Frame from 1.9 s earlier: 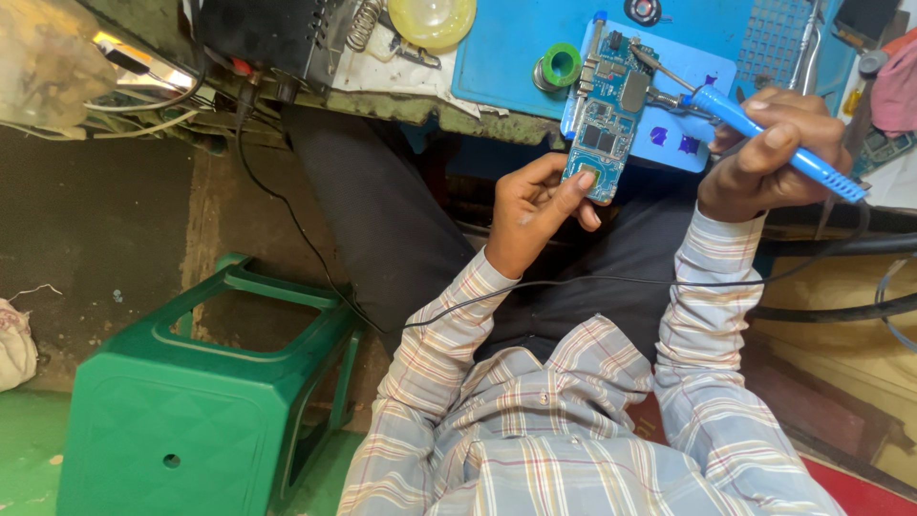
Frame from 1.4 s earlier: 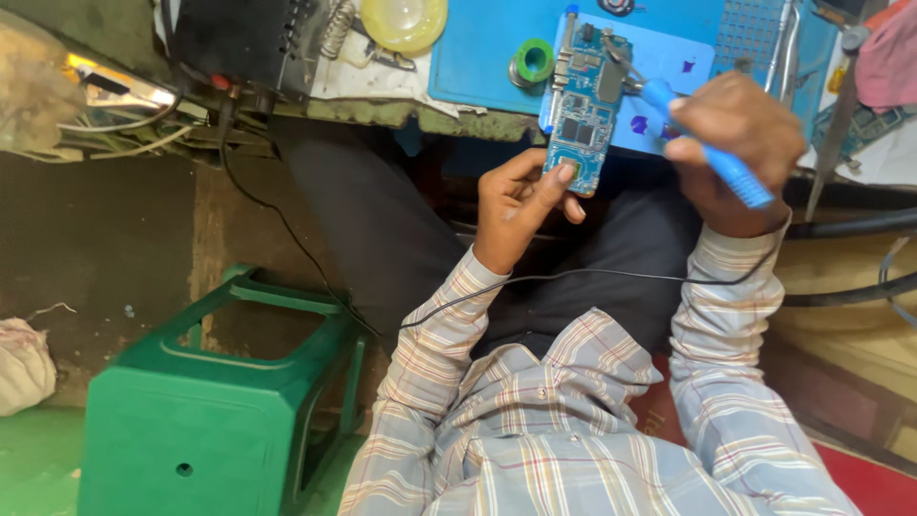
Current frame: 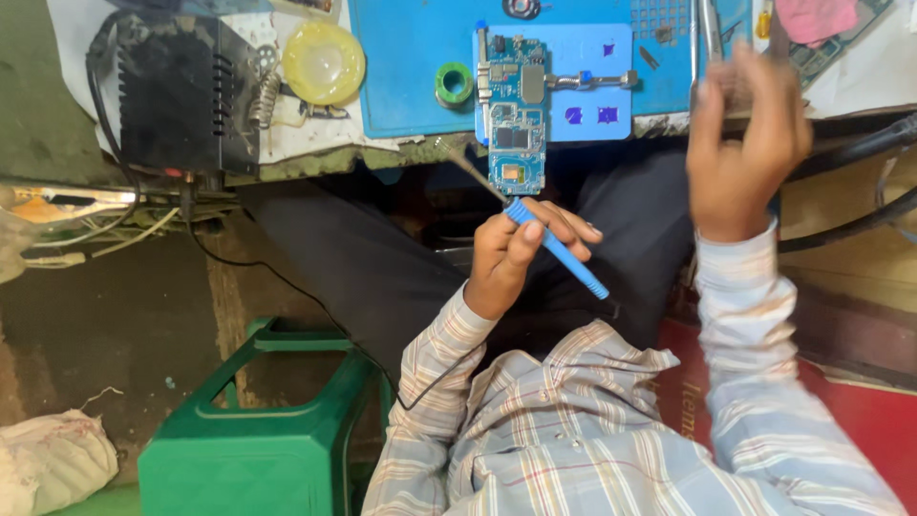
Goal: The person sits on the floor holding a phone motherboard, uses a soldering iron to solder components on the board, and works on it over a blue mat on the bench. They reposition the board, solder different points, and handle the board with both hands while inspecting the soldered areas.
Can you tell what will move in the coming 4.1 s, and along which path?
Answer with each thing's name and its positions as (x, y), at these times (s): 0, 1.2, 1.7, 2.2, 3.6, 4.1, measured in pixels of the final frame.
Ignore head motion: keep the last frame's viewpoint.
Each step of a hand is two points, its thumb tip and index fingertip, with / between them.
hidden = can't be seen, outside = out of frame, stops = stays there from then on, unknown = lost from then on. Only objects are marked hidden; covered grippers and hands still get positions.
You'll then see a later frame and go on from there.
blue-handled soldering iron: (533, 226) (539, 208) (534, 183) (532, 168) (530, 175) (525, 172)
thin metal blade tool: (712, 36) (581, 78) (588, 64) (576, 71) (552, 93) (545, 98)
left hand: (539, 224)/(566, 237) (551, 210)/(565, 190) (550, 196)/(557, 176) (549, 186)/(556, 177) (547, 185)/(556, 182) (542, 183)/(555, 184)
right hand: (705, 103)/(719, 76) (632, 124)/(613, 82) (655, 100)/(630, 70) (636, 115)/(612, 80) (585, 152)/(574, 112) (572, 161)/(563, 127)

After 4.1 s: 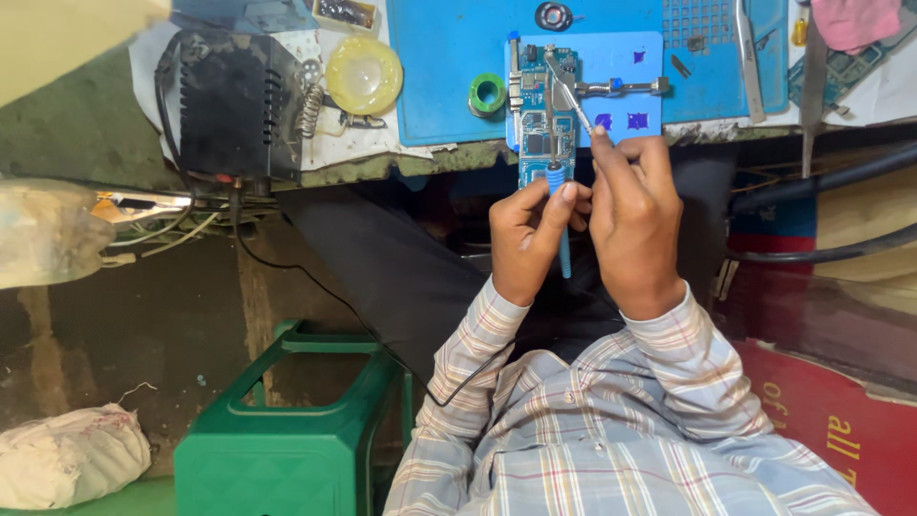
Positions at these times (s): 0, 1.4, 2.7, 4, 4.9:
thin metal blade tool: (577, 107) (575, 106) (574, 104) (585, 110) (651, 56)
left hand: (572, 190)/(585, 191) (566, 181)/(579, 202) (570, 188)/(580, 200) (566, 189)/(572, 205) (561, 192)/(573, 203)
right hand: (603, 168)/(595, 135) (615, 161)/(601, 118) (607, 165)/(599, 122) (589, 174)/(589, 125) (694, 70)/(676, 43)

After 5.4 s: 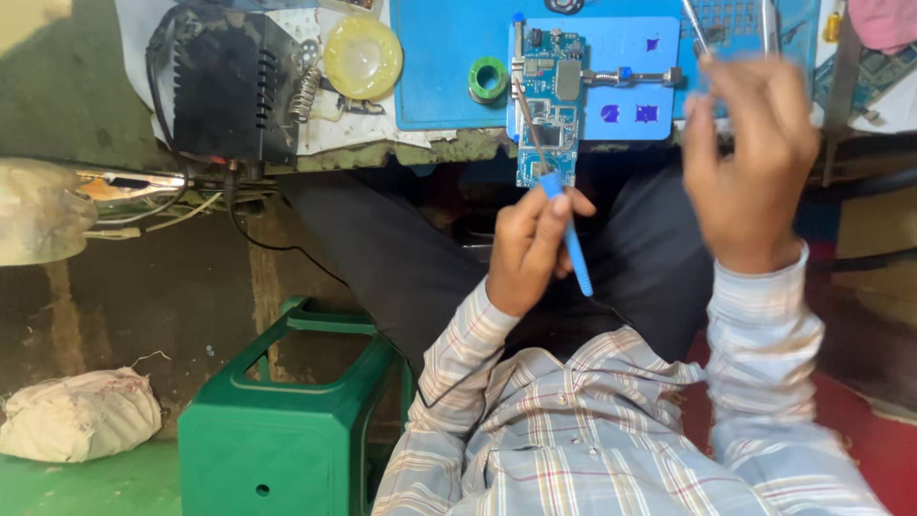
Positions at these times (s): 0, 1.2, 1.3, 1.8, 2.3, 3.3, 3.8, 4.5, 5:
blue-handled soldering iron: (553, 189) (748, 83) (732, 89) (677, 102) (669, 100) (593, 151) (589, 147) (716, 66) (684, 82)
left hand: (561, 202)/(585, 213) (562, 200)/(568, 217) (547, 187)/(559, 204) (533, 174)/(551, 181) (534, 174)/(551, 181) (537, 176)/(548, 192) stops
right hand: (696, 117)/(699, 85) (710, 84)/(725, 50) (687, 88)/(706, 57) (636, 91)/(651, 64) (632, 89)/(643, 65) (576, 128)/(581, 112) (572, 130)/(577, 118) (670, 63)/(679, 40) (643, 79)/(652, 57)

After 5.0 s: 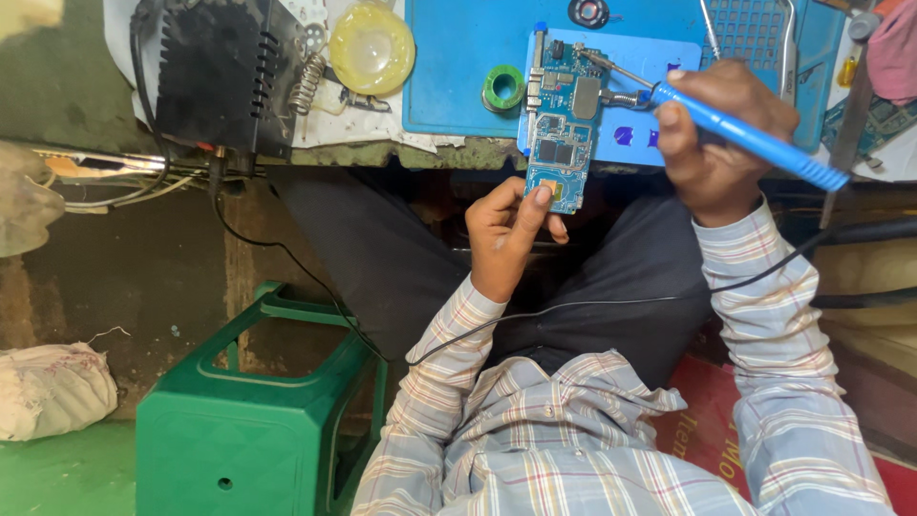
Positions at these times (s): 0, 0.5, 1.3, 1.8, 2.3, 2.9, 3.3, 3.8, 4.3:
blue-handled soldering iron: (705, 115) (681, 145) (690, 115) (691, 127) (675, 134) (742, 115) (782, 120) (759, 135) (759, 132)
left hand: (544, 191)/(553, 207) (544, 191)/(552, 209) (545, 192)/(553, 206) (544, 191)/(553, 206) (544, 198)/(554, 204) (557, 203)/(568, 192) (532, 195)/(557, 185) stops
right hand: (665, 106)/(676, 84) (652, 124)/(666, 106) (641, 117)/(667, 95) (652, 111)/(672, 90) (637, 118)/(652, 95) (718, 105)/(733, 81) (773, 113)/(772, 89) (752, 127)/(744, 105) (748, 125)/(742, 100)

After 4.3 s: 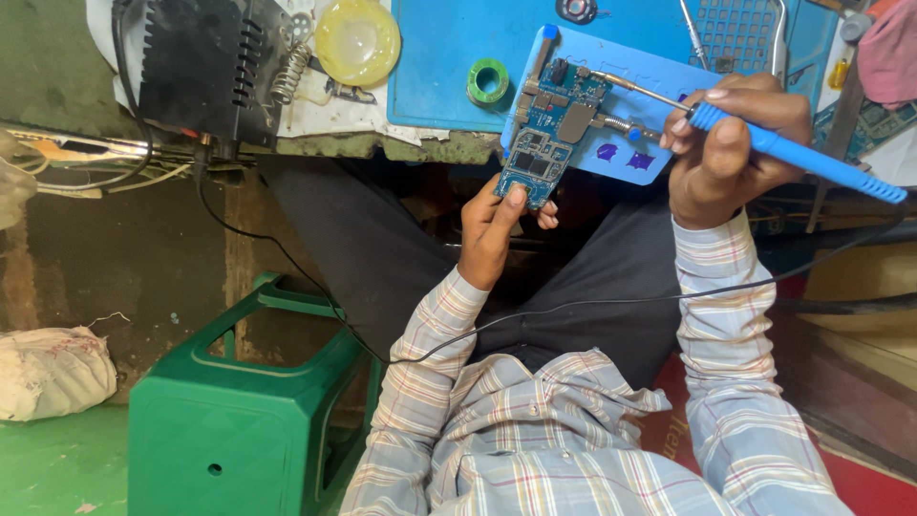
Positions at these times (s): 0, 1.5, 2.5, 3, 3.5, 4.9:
blue-handled soldering iron: (742, 132) (682, 174) (650, 183) (637, 181) (677, 195) (709, 303)
phone motherboard clamped in a blue holder: (559, 129) (562, 124) (560, 123) (559, 124) (560, 123) (588, 194)
left hand: (515, 190)/(541, 187) (519, 195)/(543, 185) (520, 194)/(542, 186) (517, 193)/(542, 185) (517, 192)/(542, 187) (528, 163)/(535, 147)
right hand: (730, 125)/(727, 100) (655, 164)/(675, 135) (629, 166)/(640, 151) (618, 170)/(626, 157) (648, 192)/(676, 167) (710, 319)/(705, 269)

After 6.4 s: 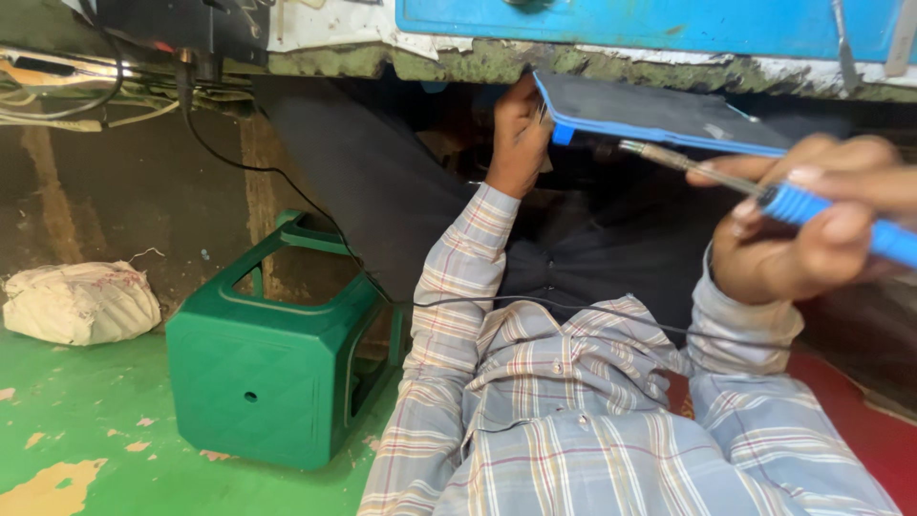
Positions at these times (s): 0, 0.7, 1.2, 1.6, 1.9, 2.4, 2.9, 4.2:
blue-handled soldering iron: (802, 208) (830, 240) (794, 259) (790, 261) (791, 259) outside (884, 128) (259, 99)
phone motherboard clamped in a blue holder: (645, 115) (655, 127) (654, 143) (652, 144) (654, 143) (614, 23) (618, 6) outside
left hand: (566, 90)/(573, 82) (560, 81)/(567, 77) (571, 80)/(569, 59) (570, 83)/(555, 55) (573, 82)/(570, 66) (566, 102)/(574, 99) (589, 120)/(605, 116) (638, 138)/(628, 117)
right hand: (831, 208)/(814, 175) (899, 271)/(829, 201) (859, 294)/(787, 225) (857, 297)/(784, 229) (859, 293)/(788, 226) outside (903, 167)/(907, 103) (283, 153)/(223, 112)

